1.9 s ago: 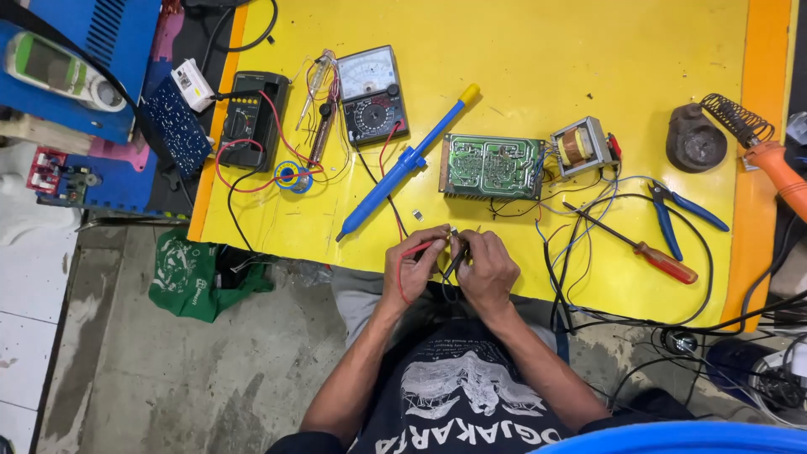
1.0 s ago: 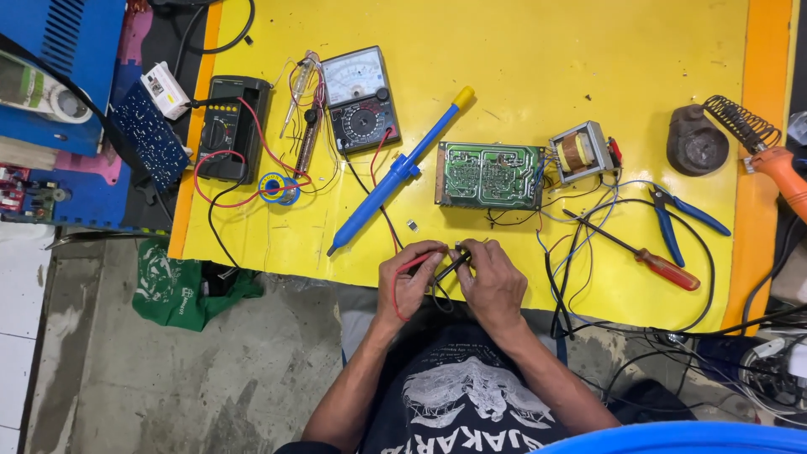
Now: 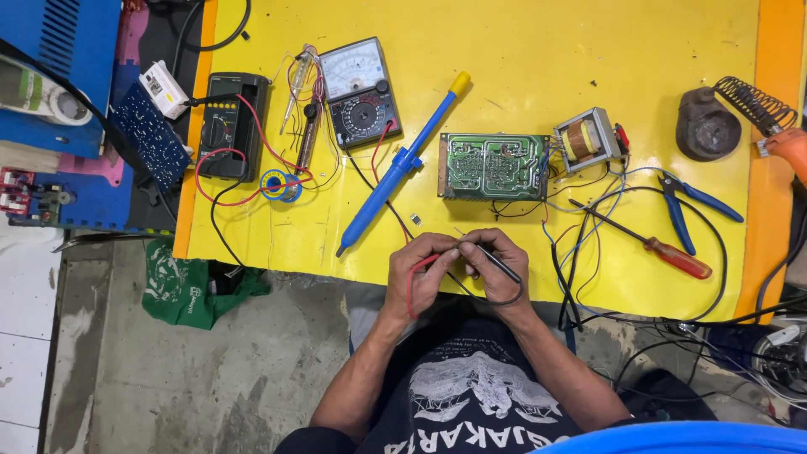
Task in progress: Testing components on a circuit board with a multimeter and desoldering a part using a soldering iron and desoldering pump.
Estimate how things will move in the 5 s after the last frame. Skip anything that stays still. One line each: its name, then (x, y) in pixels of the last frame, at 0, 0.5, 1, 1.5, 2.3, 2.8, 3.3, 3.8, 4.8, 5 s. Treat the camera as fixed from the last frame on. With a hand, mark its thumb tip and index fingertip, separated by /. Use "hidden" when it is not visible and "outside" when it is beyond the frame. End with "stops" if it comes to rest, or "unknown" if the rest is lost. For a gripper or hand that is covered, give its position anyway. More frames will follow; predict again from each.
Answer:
red multimeter probe: (432, 259) (433, 267) (436, 271) (422, 267) (412, 258) (421, 251) (426, 250) (425, 259) stops
black multimeter probe: (497, 262) (497, 265) (494, 261) (504, 249) (484, 256) (471, 267) (495, 275) (486, 280) stops
left hand: (457, 250)/(460, 247) (458, 254)/(461, 254) (452, 254)/(457, 257) (449, 250)/(458, 250) (428, 251)/(437, 241) (438, 251)/(437, 231) (441, 250)/(442, 234) (446, 255)/(448, 248) stops
right hand: (463, 243)/(465, 240) (465, 245)/(462, 244) (467, 240)/(462, 246) (470, 231)/(467, 237) (453, 242)/(458, 236) (451, 242)/(461, 237) (477, 254)/(474, 234) (463, 262)/(465, 253) stops

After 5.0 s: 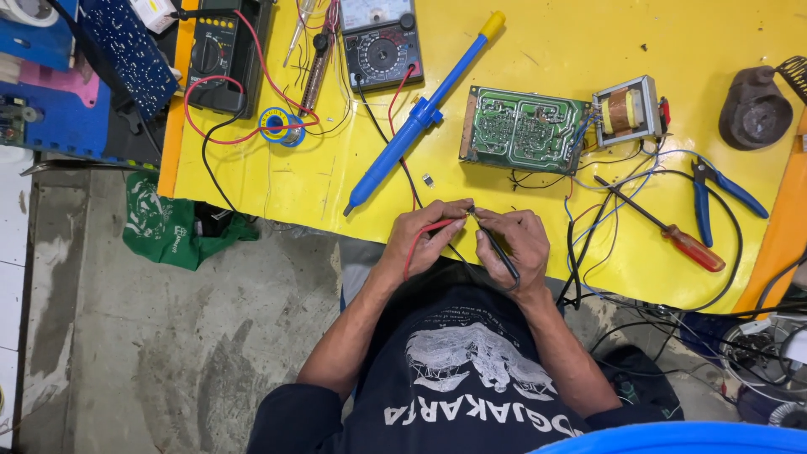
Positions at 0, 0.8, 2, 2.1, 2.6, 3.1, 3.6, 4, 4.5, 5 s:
red multimeter probe: (440, 224) (441, 224) (441, 223) (441, 222) (441, 223) (441, 224) (392, 213) (407, 216) stops
black multimeter probe: (499, 251) (500, 251) (499, 251) (500, 250) (499, 251) (498, 252) (490, 253) (491, 236) (476, 237) (473, 235)
small black transistor with metal tab: (472, 209) (472, 209) (472, 209) (472, 209) (472, 209) (472, 209) (472, 209) (470, 194) (484, 183) (484, 183)
small black transistor with metal tab: (427, 180) (427, 180) (427, 180) (427, 180) (427, 180) (427, 180) (426, 181) (434, 196) stops
left hand: (464, 223)/(467, 215) (465, 221)/(467, 214) (464, 221)/(467, 213) (465, 221)/(467, 213) (466, 221)/(467, 213) (465, 219)/(467, 213) (412, 200)/(414, 192) (431, 209)/(430, 202) (433, 217)/(434, 209) (430, 217)/(432, 208)
right hand: (477, 229)/(478, 223) (478, 229)/(480, 223) (478, 229)/(480, 223) (478, 229)/(479, 223) (478, 228)/(479, 223) (476, 229)/(478, 223) (468, 234)/(469, 224) (466, 219)/(470, 210) (448, 222)/(450, 214) (445, 220)/(447, 211)

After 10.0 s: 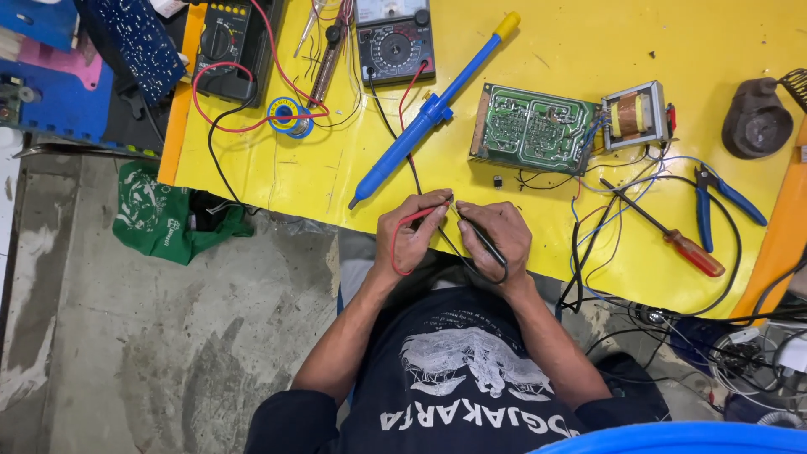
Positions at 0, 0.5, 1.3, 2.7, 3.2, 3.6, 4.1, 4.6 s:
red multimeter probe: (420, 214) (419, 223) (452, 170) (452, 169) (491, 184) (493, 180) (494, 186) (492, 196)
black multimeter probe: (485, 242) (524, 252) (537, 200) (533, 203) (578, 217) (577, 216) (565, 218) (572, 228)
left hand: (446, 210)/(446, 200) (445, 204)/(446, 194) (485, 154)/(487, 143) (485, 154)/(485, 143) (525, 172)/(525, 158) (526, 169)/(526, 160) (526, 176)/(525, 165) (524, 186)/(524, 175)
right hand: (460, 220)/(460, 211) (506, 230)/(515, 213) (512, 171)/(518, 164) (507, 170)/(512, 165) (556, 180)/(561, 173) (553, 180)/(561, 173) (549, 180)/(557, 174) (557, 191)/(561, 186)

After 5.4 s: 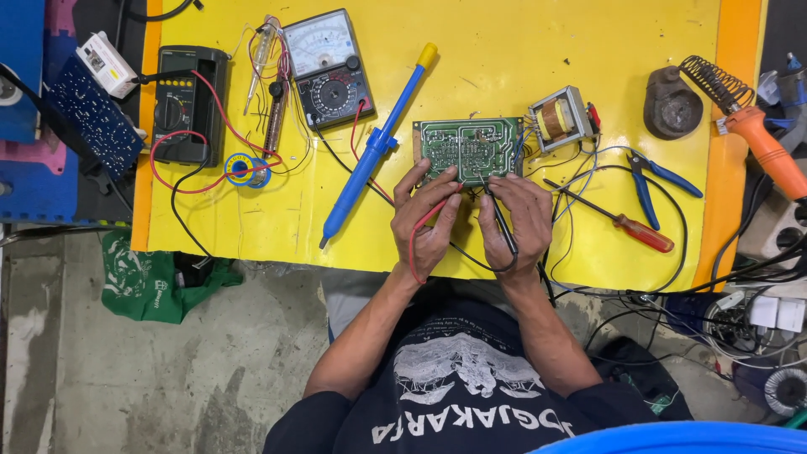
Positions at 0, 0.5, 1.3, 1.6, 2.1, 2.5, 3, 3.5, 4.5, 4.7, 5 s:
red multimeter probe: (434, 209) (433, 210) (435, 222) (437, 218) (447, 213) stops
right hand: (481, 194)/(487, 187) (482, 194)/(488, 187) (488, 210)/(495, 201) (489, 203)/(495, 195) stops

